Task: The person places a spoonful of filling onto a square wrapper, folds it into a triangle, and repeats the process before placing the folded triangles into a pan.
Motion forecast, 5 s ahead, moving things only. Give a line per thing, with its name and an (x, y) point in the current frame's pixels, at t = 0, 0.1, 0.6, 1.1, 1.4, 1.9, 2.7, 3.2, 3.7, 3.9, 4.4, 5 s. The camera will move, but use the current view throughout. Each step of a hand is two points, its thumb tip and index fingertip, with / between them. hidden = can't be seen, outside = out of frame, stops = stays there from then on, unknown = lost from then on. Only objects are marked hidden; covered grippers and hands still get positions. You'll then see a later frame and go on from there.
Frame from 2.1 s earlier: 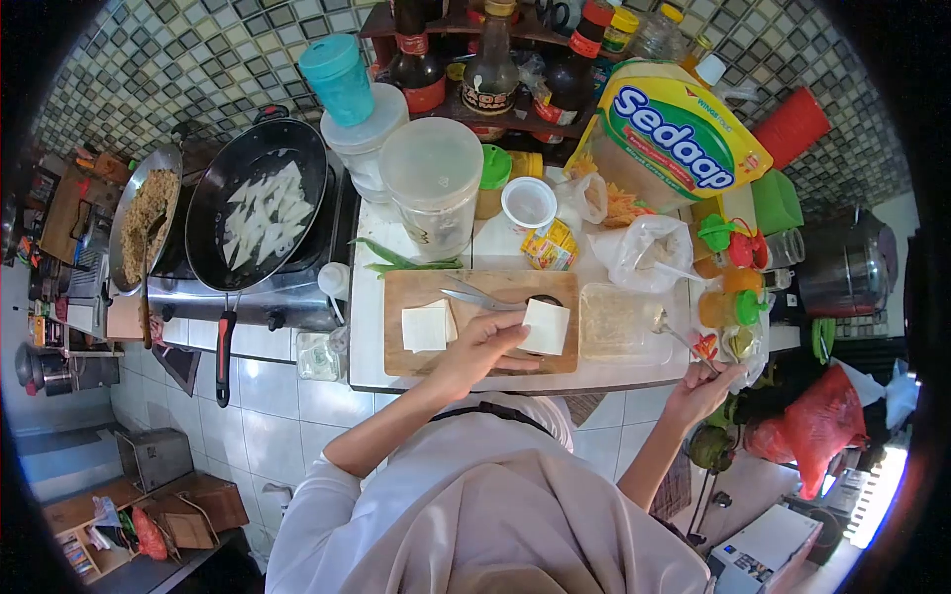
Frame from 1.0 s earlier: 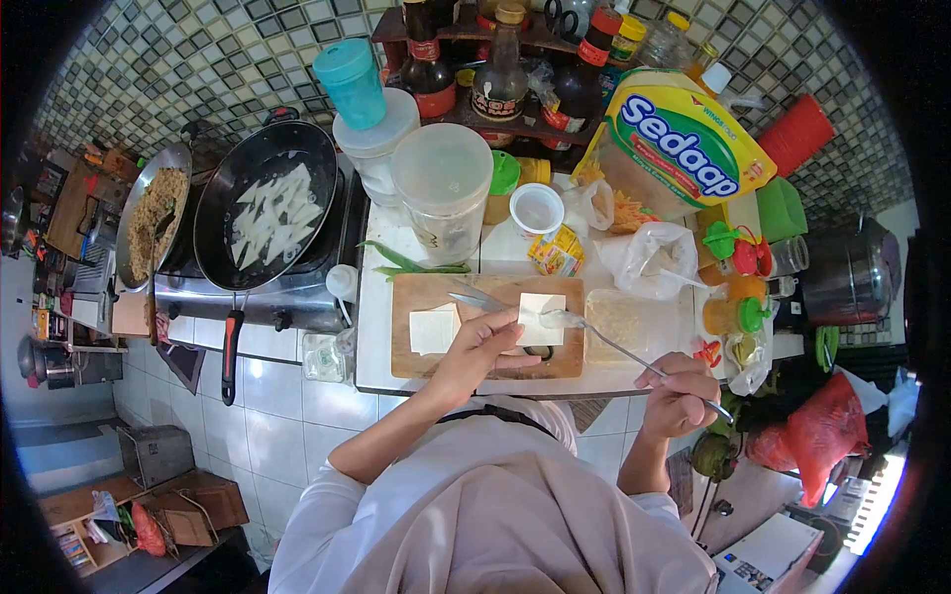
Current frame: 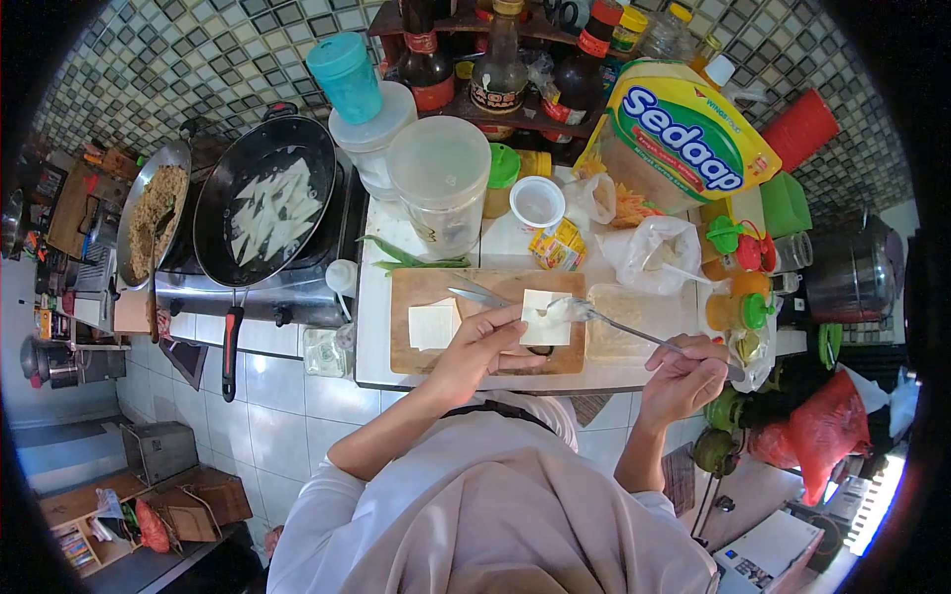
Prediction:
long metal spoon: (643, 336) (643, 330) (650, 323) (658, 326) (677, 320) (653, 323) stops
white dough wrapper: (545, 318) (545, 317) (548, 320) (554, 320) (541, 309) (539, 301) (541, 306) (534, 314) (533, 321) (534, 323) (538, 329) (529, 349)
left hand: (521, 324)/(539, 315) (520, 325)/(538, 315) (520, 327)/(542, 315) (529, 327)/(547, 314) (516, 318)/(535, 304) (521, 316)/(529, 290) (525, 328)/(536, 302) (533, 333)/(541, 305) (537, 335)/(544, 310) (536, 333)/(542, 309) (523, 329)/(537, 322) (506, 320)/(523, 333)
right hand: (724, 367)/(691, 351) (733, 364)/(698, 349) (733, 351)/(701, 341) (734, 346)/(712, 339) (747, 356)/(724, 349) (686, 334)/(713, 331) (551, 345)/(546, 340) (554, 332)/(562, 320) (556, 320)/(564, 314) (555, 321)/(563, 314) (557, 322)/(569, 313) (549, 344)/(557, 328)

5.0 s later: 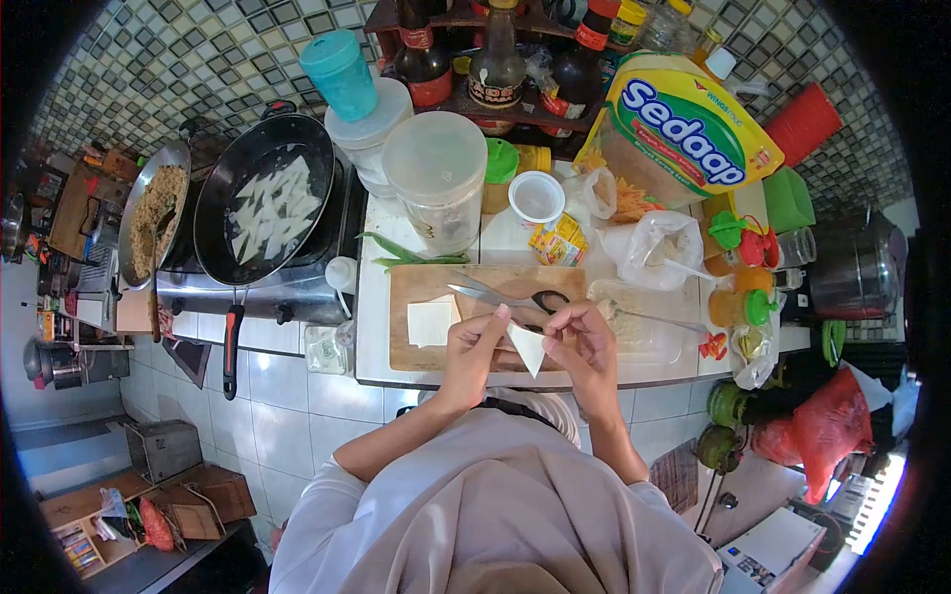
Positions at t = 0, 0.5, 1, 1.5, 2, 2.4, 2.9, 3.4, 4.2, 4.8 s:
white dough wrapper: (528, 346) (535, 331) (538, 337) (522, 349) (326, 261) (269, 238) (248, 226) hidden hidden hidden
left hand: (504, 317)/(522, 329) (540, 353)/(550, 357) (534, 348)/(541, 339) (524, 356)/(526, 346) (321, 264)/(314, 248) (264, 235)/(261, 230) (251, 222)/(246, 219) (260, 233)/(254, 230) (338, 271)/(337, 253) (425, 329)/(414, 311)
right hand: (547, 341)/(556, 325) (557, 333)/(565, 320) (558, 336)/(567, 321) (545, 342)/(549, 324) (588, 321)/(588, 308) (592, 315)/(594, 306) (602, 318)/(605, 312) (600, 316)/(602, 308) (716, 328)/(728, 318) (698, 319)/(699, 318)

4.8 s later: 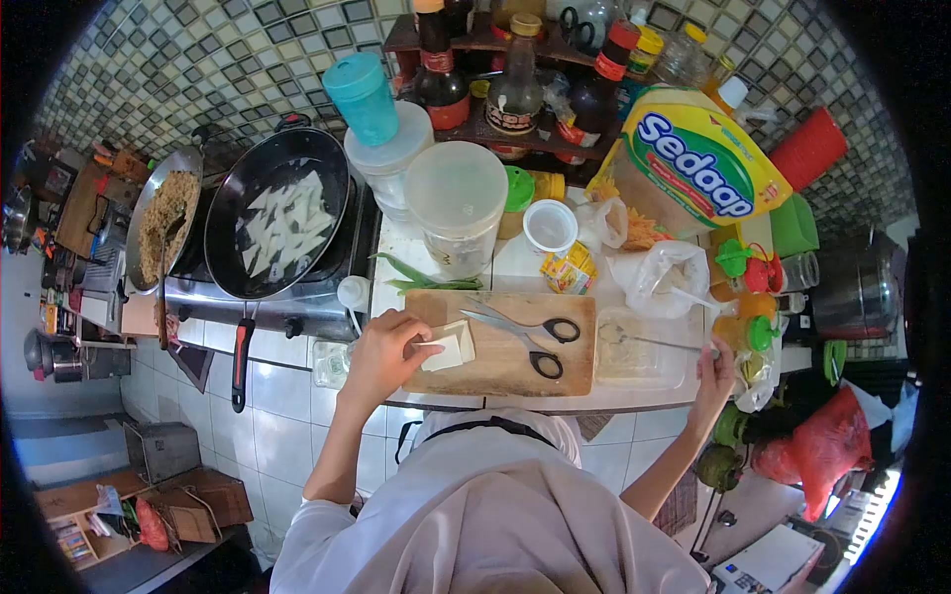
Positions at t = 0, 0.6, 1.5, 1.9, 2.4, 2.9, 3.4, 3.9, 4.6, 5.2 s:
long metal spoon: (657, 342) (655, 350) (636, 369) (642, 365) (643, 363) (621, 379) (622, 383) (624, 376) (612, 376) (616, 372)
white dough wrapper: (437, 347) (498, 366) (514, 374) (498, 353) (551, 330) (547, 321) stops
left hand: (439, 355)/(429, 337) (489, 370)/(492, 359) (507, 379)/(510, 369) (492, 351)/(495, 343) (528, 342)/(541, 316) (521, 333)/(534, 307) (522, 335)/(536, 312) (523, 335)/(539, 313) (523, 333)/(542, 319) (521, 328)/(537, 310)
right hand: (702, 347)/(704, 345) (691, 366)/(673, 367) (675, 395)/(655, 394) (683, 405)/(669, 400) (707, 432)/(681, 407) (671, 455)/(653, 425) (671, 457)/(654, 429) (663, 454)/(650, 434) (662, 451)/(644, 429) (674, 445)/(653, 425)

